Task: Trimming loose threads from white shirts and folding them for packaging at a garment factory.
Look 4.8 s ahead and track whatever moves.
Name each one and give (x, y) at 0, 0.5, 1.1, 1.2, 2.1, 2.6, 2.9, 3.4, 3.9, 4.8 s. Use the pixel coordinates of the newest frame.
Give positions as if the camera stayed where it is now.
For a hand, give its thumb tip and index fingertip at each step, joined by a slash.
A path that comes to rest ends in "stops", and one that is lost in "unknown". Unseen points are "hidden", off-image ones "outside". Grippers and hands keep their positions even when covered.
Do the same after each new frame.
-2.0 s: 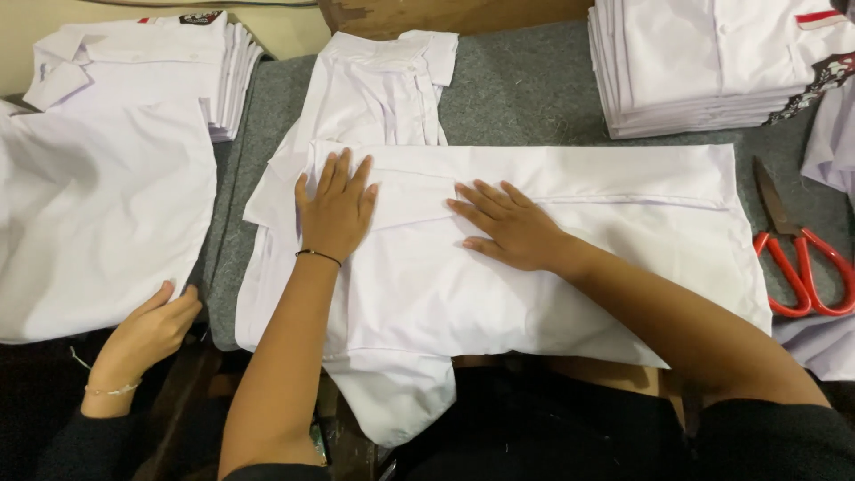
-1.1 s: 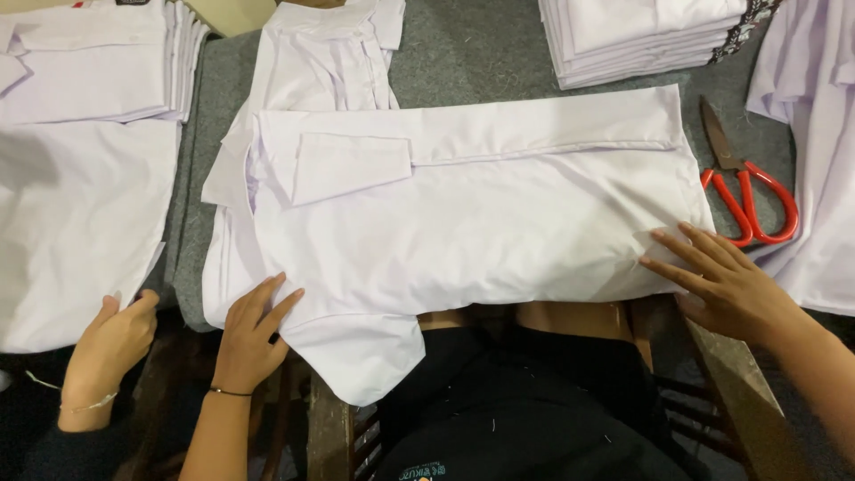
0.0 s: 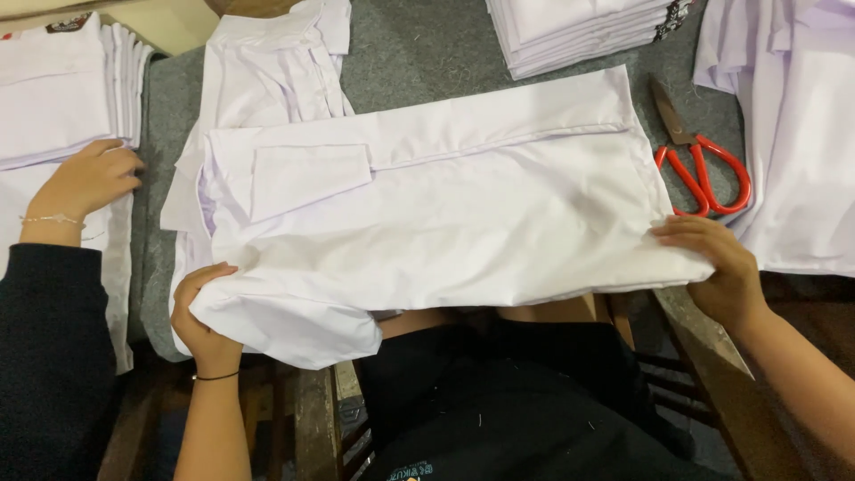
white short-sleeved shirt: (427, 207) (429, 188) (433, 193) (431, 192) (422, 205) (422, 215) (424, 198) (426, 178) (424, 177) (412, 178)
left hand: (231, 288)/(230, 271) (224, 242)/(223, 231) (222, 258)/(220, 247) (225, 262)/(223, 251) (213, 285)/(207, 271) (226, 303)/(239, 286) (209, 265)/(216, 255) (211, 225)/(211, 234) (218, 228)/(213, 219) (245, 141)/(226, 133)
right hand: (659, 265)/(662, 242) (711, 178)/(710, 202) (691, 203)/(704, 185) (665, 235)/(693, 184) (670, 252)/(635, 252) (686, 261)/(682, 247) (694, 194)/(708, 223) (656, 187)/(670, 196) (653, 207)/(671, 189) (489, 201)/(489, 177)

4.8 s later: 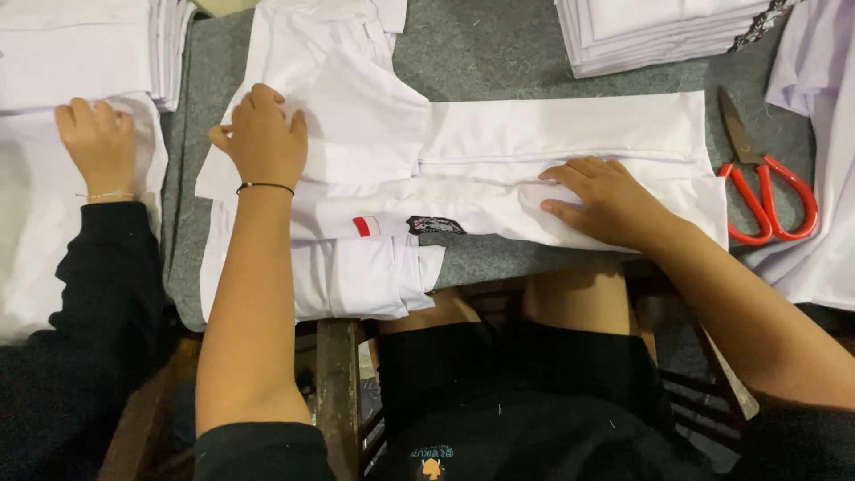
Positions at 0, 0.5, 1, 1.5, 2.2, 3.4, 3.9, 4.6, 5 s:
white short-sleeved shirt: (468, 174) (471, 173) (472, 170) (474, 181) (475, 182) (482, 189) (480, 196) (468, 181) (446, 170)
left hand: (297, 118)/(280, 108) (435, 244)/(439, 209) (433, 258)/(440, 217) (266, 230)/(242, 207) (289, 213)/(297, 205) (273, 209)/(259, 240) (265, 221)/(241, 191) (383, 276)/(385, 247) (357, 292)/(361, 276)
right hand: (546, 206)/(548, 181) (497, 258)/(480, 217) (475, 251)/(467, 207) (664, 214)/(696, 171) (730, 214)/(749, 215) (736, 209)/(719, 217) (702, 251)/(726, 220) (439, 227)/(439, 211) (375, 232)/(398, 230)

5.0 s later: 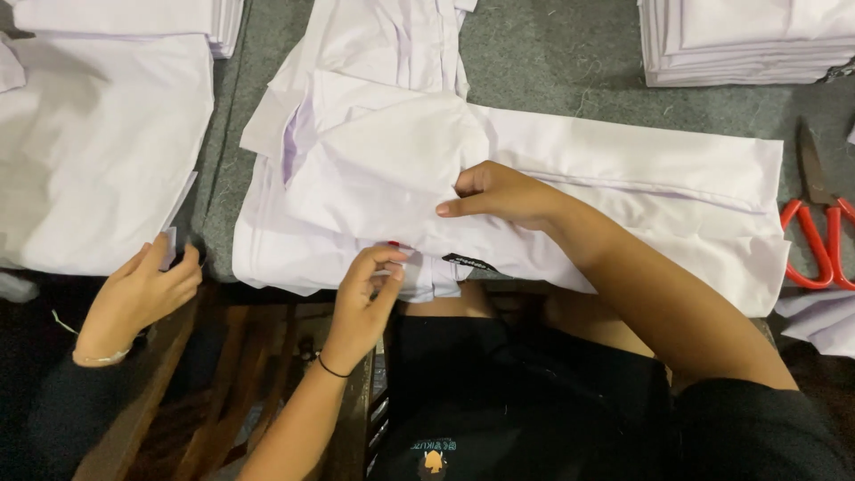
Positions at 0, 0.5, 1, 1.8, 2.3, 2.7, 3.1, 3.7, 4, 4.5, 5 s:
white short-sleeved shirt: (514, 160) (516, 173) (533, 164) (535, 201) (531, 198) (538, 198) (519, 204) (534, 208) (528, 181) (522, 187) (541, 175)
left hand: (400, 271)/(407, 256) (406, 263)/(412, 250) (445, 278)/(432, 222) (345, 144)/(324, 154) (338, 154)/(321, 156) (324, 157)/(310, 135) (444, 192)/(417, 144) (416, 191)/(387, 140) (352, 167)/(360, 152) (342, 153)/(338, 127) (413, 168)/(407, 132)
right hand: (428, 213)/(451, 215) (438, 205)/(424, 189) (467, 187)/(471, 156) (639, 242)/(676, 247) (697, 244)/(743, 254) (747, 219)/(771, 212) (507, 149)/(511, 143) (441, 129)/(446, 121) (414, 192)/(407, 183) (416, 257)/(396, 208) (489, 271)/(464, 230)

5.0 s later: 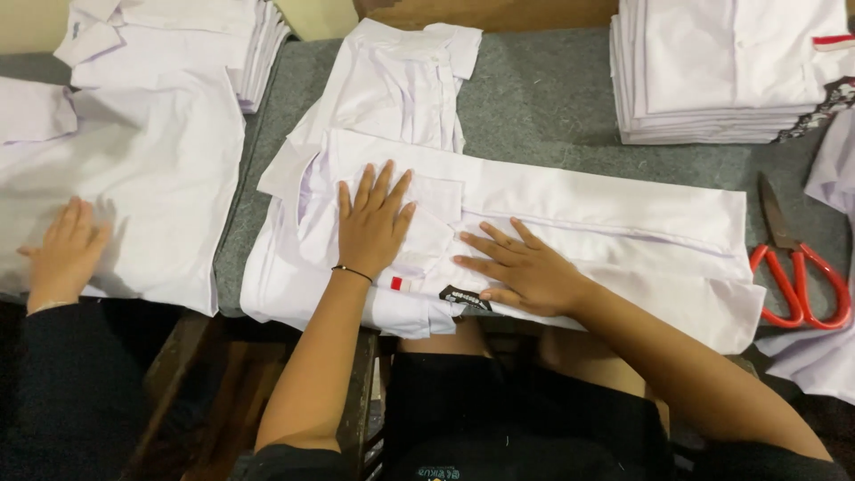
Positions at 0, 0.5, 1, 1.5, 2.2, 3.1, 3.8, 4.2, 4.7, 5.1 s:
white short-sleeved shirt: (528, 214) (528, 241) (526, 243) (529, 246) (524, 248) (508, 249) (519, 239) stops
left hand: (414, 206)/(410, 174) (382, 241)/(376, 213) (309, 254)/(300, 252) (309, 251)/(299, 261) (294, 243)/(295, 242) (312, 259)/(272, 245) (331, 251)/(273, 207) (324, 267)/(288, 233) (639, 324)/(666, 282) (732, 271)/(775, 237)
right hand: (481, 299)/(459, 262) (622, 316)/(606, 277) (640, 315)/(628, 278) (641, 312)/(629, 274) (668, 286)/(677, 252) (724, 232)/(738, 246) (738, 176)/(756, 183) (728, 206)/(752, 211) (745, 238)/(764, 218) (819, 211)/(773, 209)

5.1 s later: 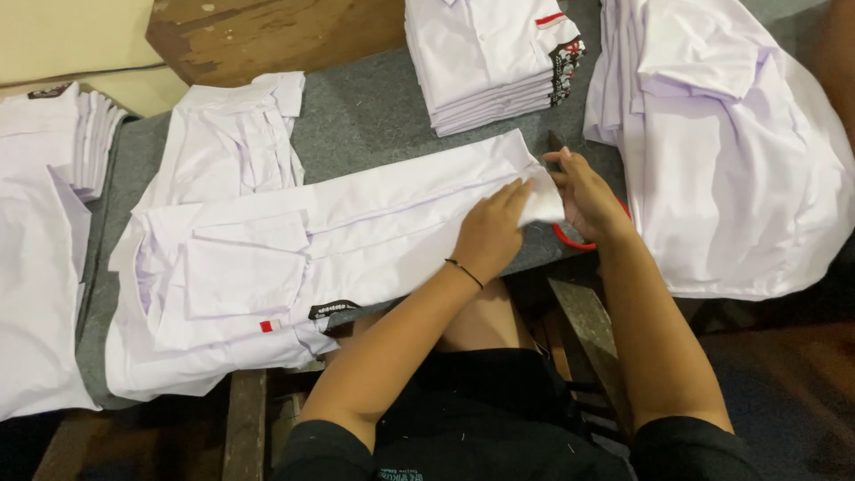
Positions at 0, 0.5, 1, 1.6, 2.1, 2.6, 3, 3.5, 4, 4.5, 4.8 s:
white short-sleeved shirt: (350, 240) (343, 238) (341, 242) (339, 247) (316, 252) (305, 252) stops
left hand: (513, 218)/(530, 181) (504, 180)/(501, 163) (560, 239)/(544, 201) (497, 213)/(479, 178) (442, 184)/(444, 170) (437, 197)/(435, 180) (437, 198)/(434, 183) (412, 218)/(409, 202) (448, 270)/(446, 268) (467, 268)/(471, 265) (483, 256)/(484, 263)
right hand: (565, 151)/(547, 158) (564, 164)/(516, 167) (556, 175)/(536, 175) (535, 199)/(526, 155) (474, 197)/(468, 150) (418, 221)/(418, 192) (414, 223)/(416, 202) (421, 220)/(415, 205) (406, 196)/(416, 196) (417, 187)/(424, 206) (416, 189)/(421, 206)

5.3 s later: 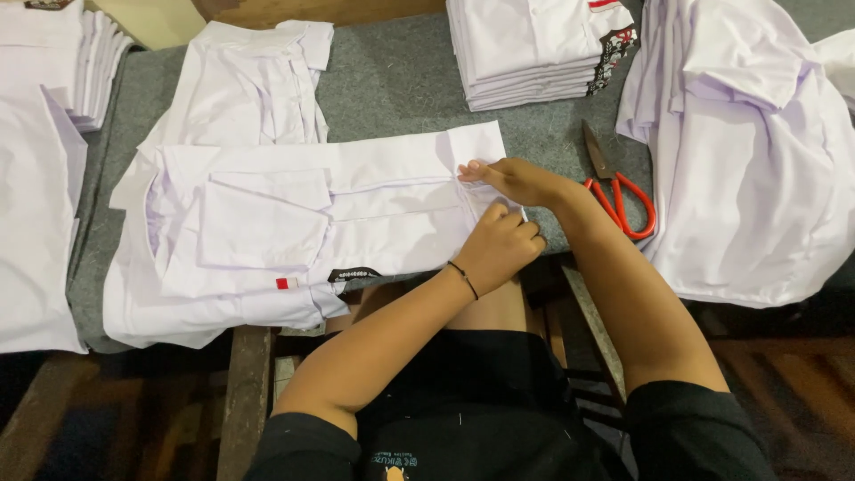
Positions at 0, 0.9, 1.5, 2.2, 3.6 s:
white short-sleeved shirt: (337, 210) (337, 208) (339, 209) (344, 210) (283, 213)
left hand: (530, 232)/(527, 249) (492, 206)/(488, 182) (499, 228)/(487, 183) (474, 214)/(486, 191) (336, 162)/(346, 157)
right hand: (466, 160)/(458, 180) (520, 258)/(528, 226) (532, 254)/(530, 254) (511, 189)/(527, 167) (442, 178)/(426, 173)

